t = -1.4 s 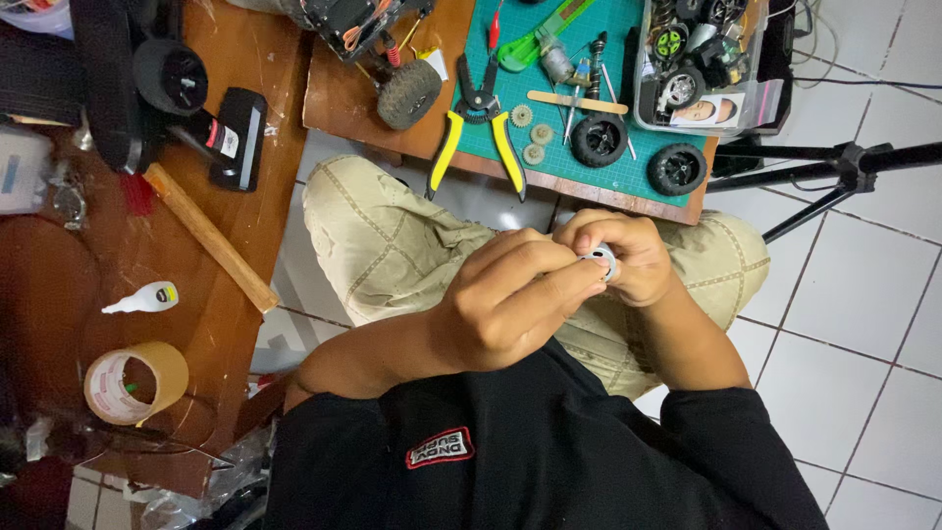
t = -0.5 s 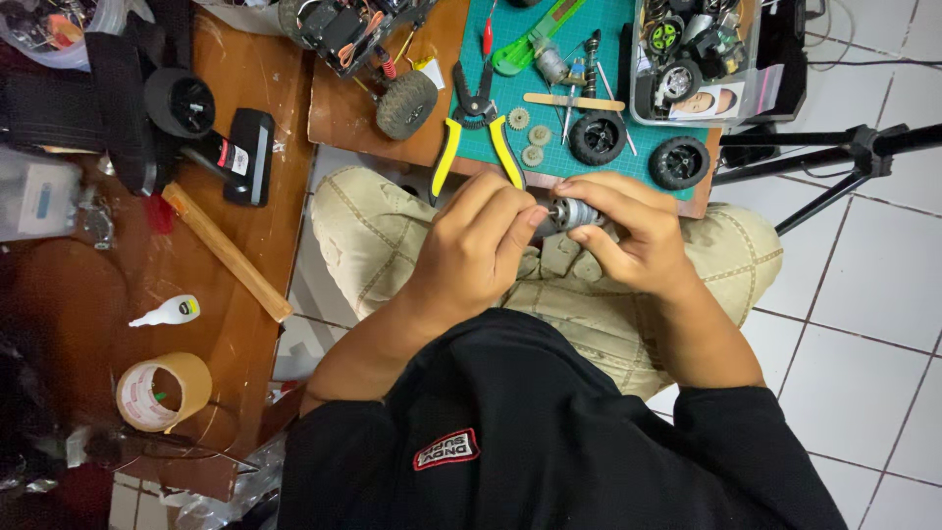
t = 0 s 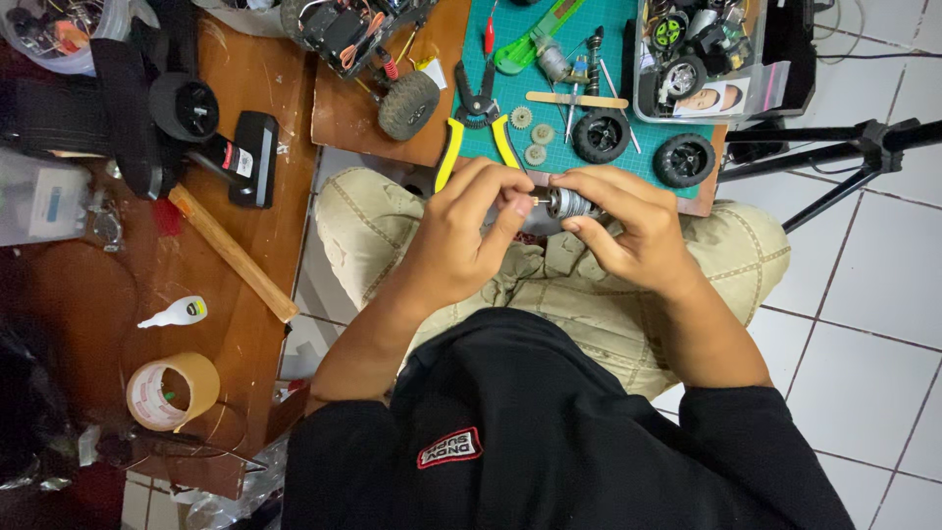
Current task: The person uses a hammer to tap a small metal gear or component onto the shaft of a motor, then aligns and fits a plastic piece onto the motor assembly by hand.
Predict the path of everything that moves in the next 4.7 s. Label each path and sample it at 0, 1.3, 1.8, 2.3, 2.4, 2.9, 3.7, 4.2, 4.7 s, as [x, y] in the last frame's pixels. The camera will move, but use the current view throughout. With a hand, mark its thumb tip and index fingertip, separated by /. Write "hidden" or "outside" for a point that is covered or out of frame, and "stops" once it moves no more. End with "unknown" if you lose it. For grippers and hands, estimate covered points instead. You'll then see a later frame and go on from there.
small silver electric motor: [571, 202] [524, 197] [578, 175] [592, 175] [592, 174] [593, 182] stops
claw hammer with wooden handle: [213, 233] [213, 233] [152, 241] [435, 215] [537, 233] [604, 221] [604, 223] [603, 215] [603, 211]
left hand: [527, 202]/[525, 187] [211, 197]/[193, 203] [158, 200]/[143, 204] [362, 270]/[379, 233] [477, 258]/[481, 232] [541, 242]/[533, 229] [548, 249]/[542, 231] [538, 244]/[536, 222] [531, 247]/[528, 215]
right hand: [566, 220]/[563, 179] [517, 219]/[513, 181] [562, 192]/[575, 159] [580, 186]/[603, 157] [579, 186]/[604, 157] [580, 190]/[605, 160] [587, 192]/[602, 165] stops

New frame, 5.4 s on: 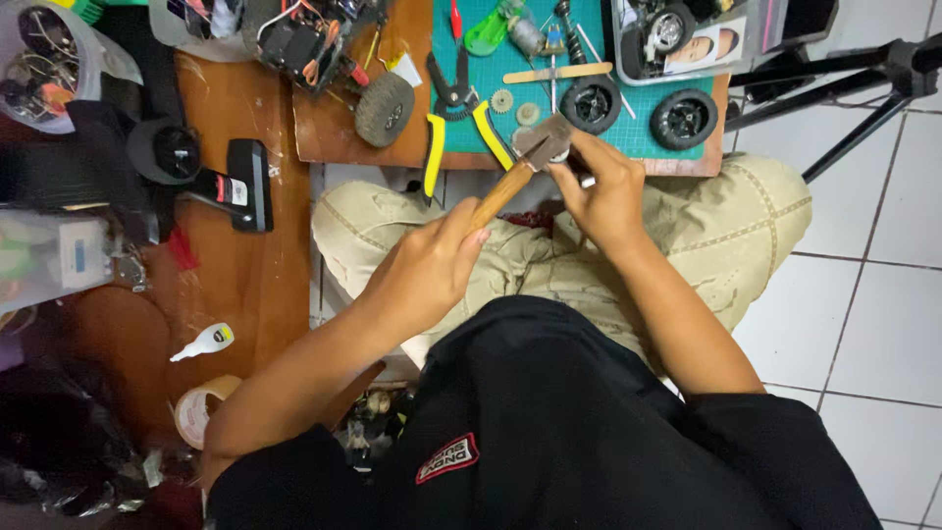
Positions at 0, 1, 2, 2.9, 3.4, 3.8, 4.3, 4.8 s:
small silver electric motor: [558, 155] [583, 152] [596, 146] [619, 132] [575, 130] [574, 137] stops
claw hammer with wooden handle: [490, 206] [440, 222] [449, 240] [457, 233] [473, 222] [504, 194] [505, 179] [508, 187]
left hand: [484, 233]/[478, 206] [444, 235]/[456, 212] [455, 248]/[465, 237] [463, 244]/[474, 239] [479, 235]/[483, 207] [510, 213]/[503, 176] [502, 212]/[493, 158] [511, 215]/[503, 165]
right hand: [552, 162]/[565, 127] [584, 162]/[590, 120] [619, 139]/[592, 112] [606, 145]/[613, 114] [562, 145]/[579, 114] [563, 147]/[581, 114] stops

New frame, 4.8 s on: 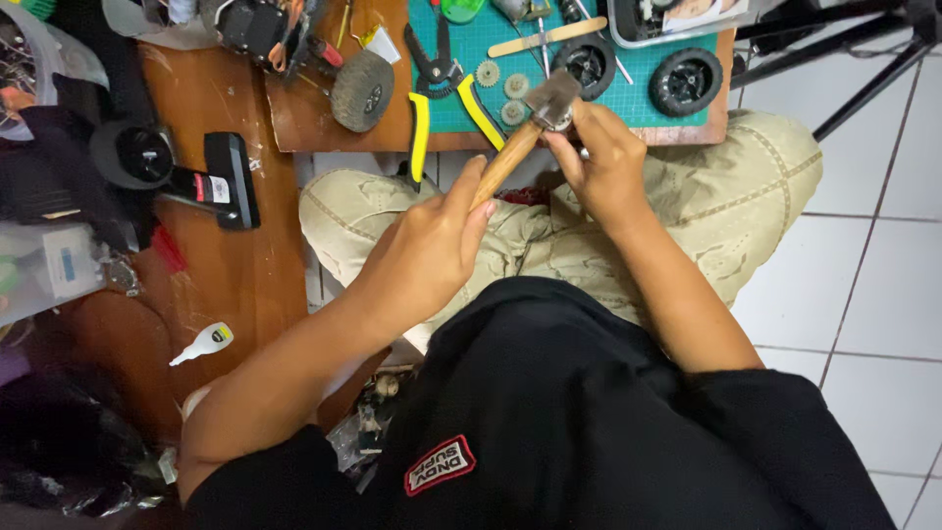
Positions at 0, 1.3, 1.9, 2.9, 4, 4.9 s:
small silver electric motor: [558, 121] [601, 111] [577, 130] [520, 165] [522, 197] [524, 218]
claw hammer with wooden handle: [490, 180] [398, 232] [354, 260] [258, 327] [193, 346] [193, 346]
left hand: [494, 209]/[483, 155] [410, 245]/[411, 197] [374, 271]/[366, 235] [282, 311]/[241, 309] [429, 240]/[419, 225] [478, 223]/[475, 224]
right hand: [545, 135]/[563, 97] [636, 99]/[589, 116] [611, 112]/[567, 124] [517, 184]/[525, 145] [518, 215]/[507, 178] [521, 234]/[512, 196]

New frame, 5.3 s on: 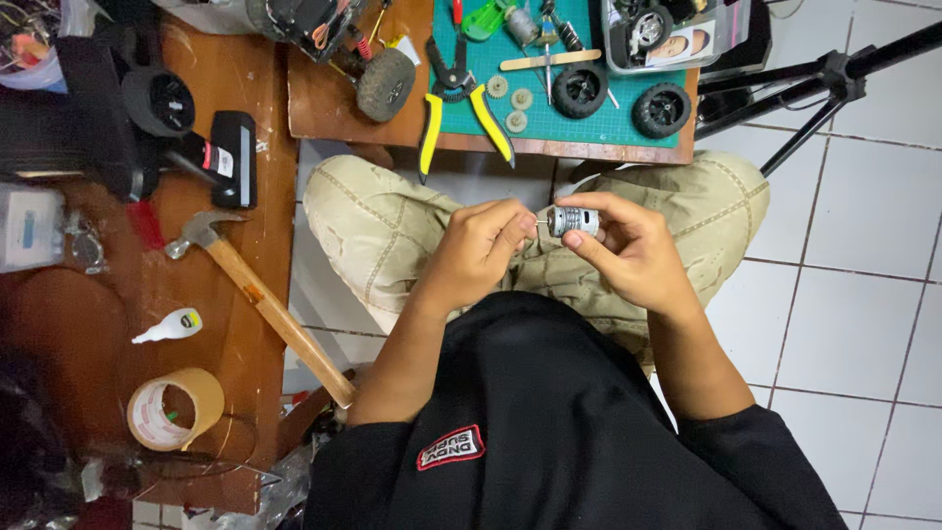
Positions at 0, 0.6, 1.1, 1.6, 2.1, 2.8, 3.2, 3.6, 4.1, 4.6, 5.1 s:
small silver electric motor: [574, 222] [610, 215] [609, 180] [722, 5] [661, 65] [643, 79] [654, 74] [654, 80] [646, 84] [627, 81] [636, 72]
wooden craft stick with axle and plastic gear: [551, 59] [551, 59] [551, 59] [602, 51] [604, 64] [634, 52] [648, 46] [652, 51] [649, 59] [641, 60] [654, 73]
left hand: [530, 218]/[527, 229] [569, 216]/[565, 214] [576, 180]/[561, 182] [550, 80]/[556, 55] [580, 73]/[578, 60] [598, 78]/[589, 78] [602, 78]/[597, 74] [617, 92]/[609, 78] [648, 117]/[617, 76] [634, 106]/[604, 86] [625, 102]/[601, 39]
right hand: [568, 238]/[563, 204] [604, 230]/[598, 198] [605, 197]/[595, 166] [732, 33]/outside [657, 89]/[670, 27] [633, 100]/[691, 38] [641, 103]/[721, 25] [633, 108]/[677, 25] [616, 110]/[682, 29] [618, 141]/[676, 52] [657, 91]/[683, 78]

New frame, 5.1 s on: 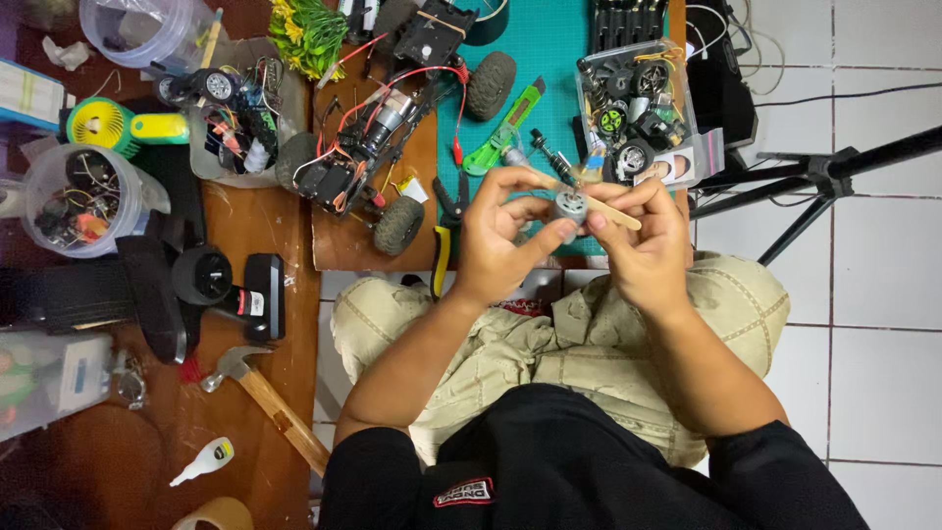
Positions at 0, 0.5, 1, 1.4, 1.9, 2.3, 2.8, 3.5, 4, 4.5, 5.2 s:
small silver electric motor: [570, 208] [576, 204] [571, 203] [550, 204] [566, 219] [567, 235] [572, 255] [567, 249] [563, 250] [564, 245] [566, 226]
wooden craft stick with axle and plastic gear: [592, 202] [600, 195] [600, 192] [597, 204] [595, 216] [595, 245] [599, 271] [591, 265] [588, 271] [585, 267] [586, 245]
left hand: [564, 229]/[540, 186] [569, 215]/[561, 186] [561, 215]/[556, 185] [531, 207]/[544, 181] [548, 216]/[558, 187] [580, 262]/[559, 211] [589, 288]/[565, 237] [585, 279]/[557, 230] [582, 280]/[557, 230] [581, 274]/[560, 225] [576, 252]/[563, 202]
right hand: [596, 215]/[615, 205] [606, 211]/[627, 209] [609, 202]/[627, 204] [614, 204]/[633, 198] [611, 213]/[632, 205] [611, 240]/[641, 233] [616, 259]/[648, 252] [608, 253]/[639, 250] [601, 256]/[632, 255] [601, 262]/[631, 259] [597, 253]/[629, 251]

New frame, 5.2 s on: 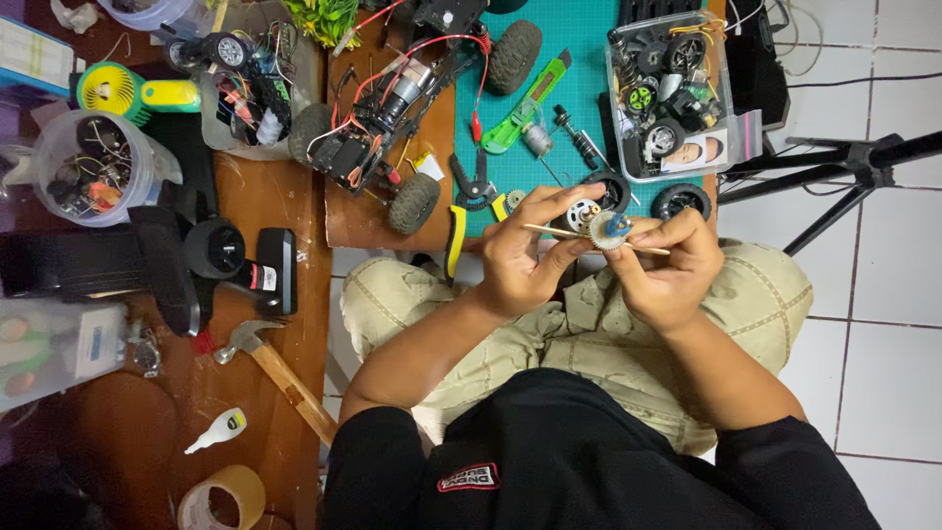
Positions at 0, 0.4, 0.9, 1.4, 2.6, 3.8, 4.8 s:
small silver electric motor: [581, 216] [582, 214] [581, 209] [582, 206] [590, 221] [596, 190] [587, 189]
wooden craft stick with axle and plastic gear: [602, 236] [601, 234] [601, 228] [600, 226] [612, 241] [619, 200] [612, 202]
left hand: [592, 243]/[578, 192] [590, 239]/[577, 185] [587, 238]/[573, 180] [581, 229]/[576, 177] [596, 243]/[580, 192] [563, 201]/[588, 163] [591, 201]/[587, 161]
right hand: [615, 242]/[648, 240] [613, 243]/[648, 242] [617, 236]/[647, 235] [613, 237]/[644, 238] [612, 242]/[624, 236] [624, 211]/[636, 219] [613, 209]/[626, 214]

